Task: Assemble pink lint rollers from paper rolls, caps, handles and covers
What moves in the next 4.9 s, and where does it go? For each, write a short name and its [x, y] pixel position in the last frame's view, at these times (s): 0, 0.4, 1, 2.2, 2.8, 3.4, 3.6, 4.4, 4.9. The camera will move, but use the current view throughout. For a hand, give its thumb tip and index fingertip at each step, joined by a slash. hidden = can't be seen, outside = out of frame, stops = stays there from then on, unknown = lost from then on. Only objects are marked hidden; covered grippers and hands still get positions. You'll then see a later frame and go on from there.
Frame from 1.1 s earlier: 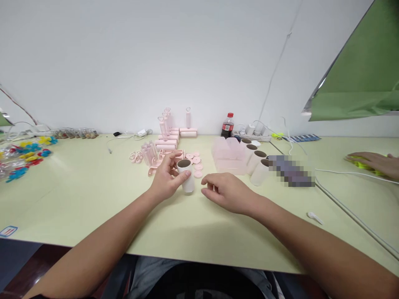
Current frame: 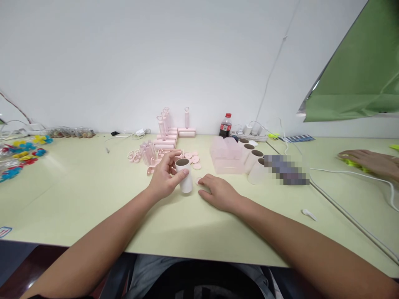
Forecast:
white paper roll: [185, 176] [187, 176] [191, 178] [205, 186] [202, 178] [212, 184] [212, 188] stops
round pink roll cap: [201, 181] [205, 180] [212, 178] [210, 176] [209, 169] [223, 170] hidden hidden hidden
round pink roll cap: [197, 166] [197, 166] [197, 166] [197, 166] [197, 166] [197, 166] [197, 166] [193, 179] [194, 177]
left hand: [187, 170]/[181, 155] [188, 172]/[182, 155] [196, 179]/[189, 158] [210, 197]/[206, 188] [205, 189]/[204, 179] [194, 175]/[194, 175] [194, 179]/[191, 170] [194, 185]/[192, 175] [195, 176]/[198, 171]
right hand: [201, 190]/[197, 184] [203, 189]/[198, 185] [210, 181]/[211, 182] [210, 181]/[209, 177] [209, 186]/[218, 154] [215, 170]/[211, 165] [214, 172]/[210, 171] stops

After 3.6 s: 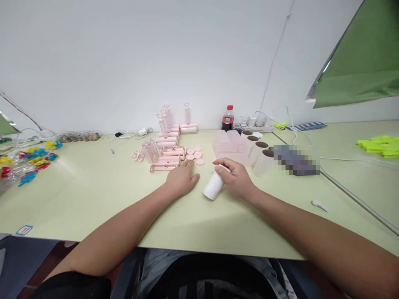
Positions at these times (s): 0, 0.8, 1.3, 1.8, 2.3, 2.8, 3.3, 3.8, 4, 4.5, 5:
white paper roll: [215, 184] [215, 184] [214, 183] [216, 172] [214, 167] [212, 170] [210, 166] [205, 176] [205, 175] [206, 179] [210, 170]
round pink roll cap: hidden hidden hidden hidden hidden hidden hidden [205, 194] [205, 193] [207, 190] [214, 173]
round pink roll cap: [200, 161] [196, 175] [196, 173] [197, 169] [198, 165] [197, 164] [197, 157] hidden hidden hidden hidden
left hand: [198, 175]/[194, 167] [198, 180]/[195, 171] [198, 172]/[201, 167] [196, 170]/[185, 176] [198, 172]/[192, 170] [201, 175]/[195, 164] [208, 182]/[201, 152] [214, 202]/[202, 154] [215, 198]/[202, 155] [213, 201]/[206, 159] [170, 163]/[171, 163]
right hand: [217, 167]/[213, 166] [215, 168]/[213, 167] [216, 165]/[214, 167] [224, 158]/[220, 160] [222, 160]/[219, 162] [219, 162]/[214, 167] [217, 163]/[209, 167] [207, 173]/[195, 187] [209, 182]/[203, 162] [206, 189]/[203, 166] [212, 170]/[211, 164]

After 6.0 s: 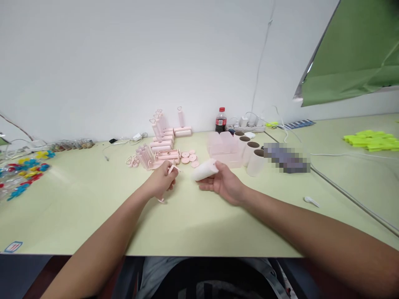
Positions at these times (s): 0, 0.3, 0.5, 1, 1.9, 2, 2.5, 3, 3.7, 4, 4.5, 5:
white paper roll: [206, 170] [205, 174] [204, 179] [202, 181] [207, 182] [208, 180] [208, 177] [206, 178] [205, 178] [205, 179] [204, 180] [200, 175]
pink roller frame: [167, 182] [182, 183] [182, 182] [186, 181] [191, 178] [193, 181] [195, 181] [193, 181] [192, 181] [193, 181] [196, 182] [191, 175]
left hand: [178, 174]/[174, 174] [184, 163]/[185, 164] [188, 161]/[190, 159] [191, 163]/[193, 161] [205, 188]/[199, 170] [205, 189]/[202, 174] [203, 188]/[197, 186] [203, 188]/[198, 180] [201, 187]/[197, 179] [200, 188]/[196, 182] [199, 191]/[194, 188] [190, 180]/[191, 168]
right hand: [213, 160]/[202, 167] [216, 159]/[194, 177] [213, 162]/[193, 181] [210, 164]/[188, 183] [206, 177]/[199, 176] [203, 182]/[201, 171] [200, 182]/[203, 171] [200, 191]/[198, 170] [197, 190]/[203, 175] [197, 191]/[202, 174] [195, 194]/[201, 173] [199, 184]/[201, 173]

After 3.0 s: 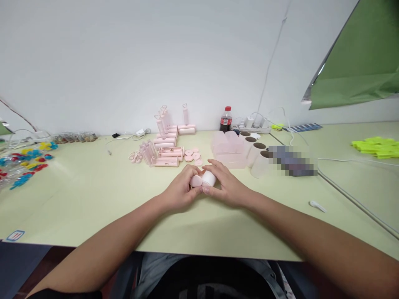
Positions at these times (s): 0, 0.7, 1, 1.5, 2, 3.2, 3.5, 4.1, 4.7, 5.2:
white paper roll: [209, 179] [209, 179] [208, 179] [208, 180] [204, 175] [204, 175] [204, 177] [205, 174] stops
pink roller frame: [198, 180] [196, 180] [196, 181] [198, 182] [193, 174] [192, 173] [191, 173] [200, 180] [202, 178] [203, 178]
left hand: [206, 189]/[201, 180] [204, 187]/[201, 179] [203, 188]/[199, 182] [203, 191]/[197, 187] [193, 180]/[194, 167] [194, 180]/[192, 167] [193, 176]/[193, 167] [157, 149]/[148, 142] [148, 153]/[145, 147] [148, 155]/[143, 147]
right hand: [202, 191]/[201, 170] [200, 190]/[205, 175] [200, 191]/[205, 174] [198, 193]/[204, 173] [202, 184]/[204, 173] [202, 182]/[205, 178] [202, 183]/[205, 179] [207, 184]/[205, 175] [212, 176]/[209, 169] [212, 176]/[210, 168]

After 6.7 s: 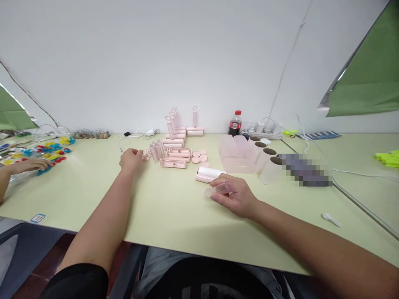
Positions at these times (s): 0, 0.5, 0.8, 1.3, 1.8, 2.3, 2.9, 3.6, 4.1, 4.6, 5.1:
translucent pink handle tube: [219, 190] [216, 191] [216, 189] [215, 189] [216, 188] [217, 181] [215, 183] [213, 191] [216, 189] [216, 188] [214, 185]
pink ring end plug: hidden hidden hidden hidden hidden [191, 164] [201, 175] [198, 186] [201, 183] [201, 182] [203, 180]
left hand: [141, 151]/[138, 152] [138, 151]/[134, 148] [138, 152]/[134, 148] [140, 147]/[144, 155] [135, 150]/[137, 152] [191, 161]/[189, 155] [202, 175]/[202, 174] [202, 189]/[191, 195] [206, 182]/[197, 197] [206, 179]/[199, 196] [207, 176]/[198, 192]
right hand: [212, 194]/[212, 190] [210, 195]/[216, 197] [210, 192]/[217, 196] [209, 192]/[216, 197] [209, 192]/[216, 195] [209, 188]/[218, 190] [208, 187]/[209, 187] [207, 195]/[205, 188] [211, 192]/[209, 184] [209, 191]/[209, 184] [208, 189]/[210, 182]

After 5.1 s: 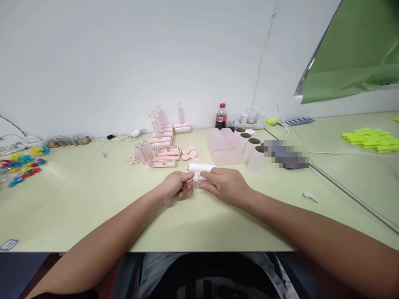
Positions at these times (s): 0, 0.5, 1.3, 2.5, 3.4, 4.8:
white paper roll: [202, 168] [202, 168] [208, 176] [213, 161] [210, 164] [213, 161]
pink roller frame: [198, 174] [198, 174] [203, 183] [204, 168] stops
translucent pink handle tube: [205, 180] [205, 172] [193, 170] [194, 175] stops
left hand: [197, 172]/[189, 189] [187, 166]/[185, 165] [194, 177]/[191, 170] [196, 178]/[197, 178] [195, 180]/[195, 177] [199, 180]/[196, 175]
right hand: [200, 185]/[201, 178] [207, 172]/[206, 168] [210, 185]/[200, 168] [210, 172]/[208, 155] [206, 180]/[202, 156] [207, 175]/[207, 164]

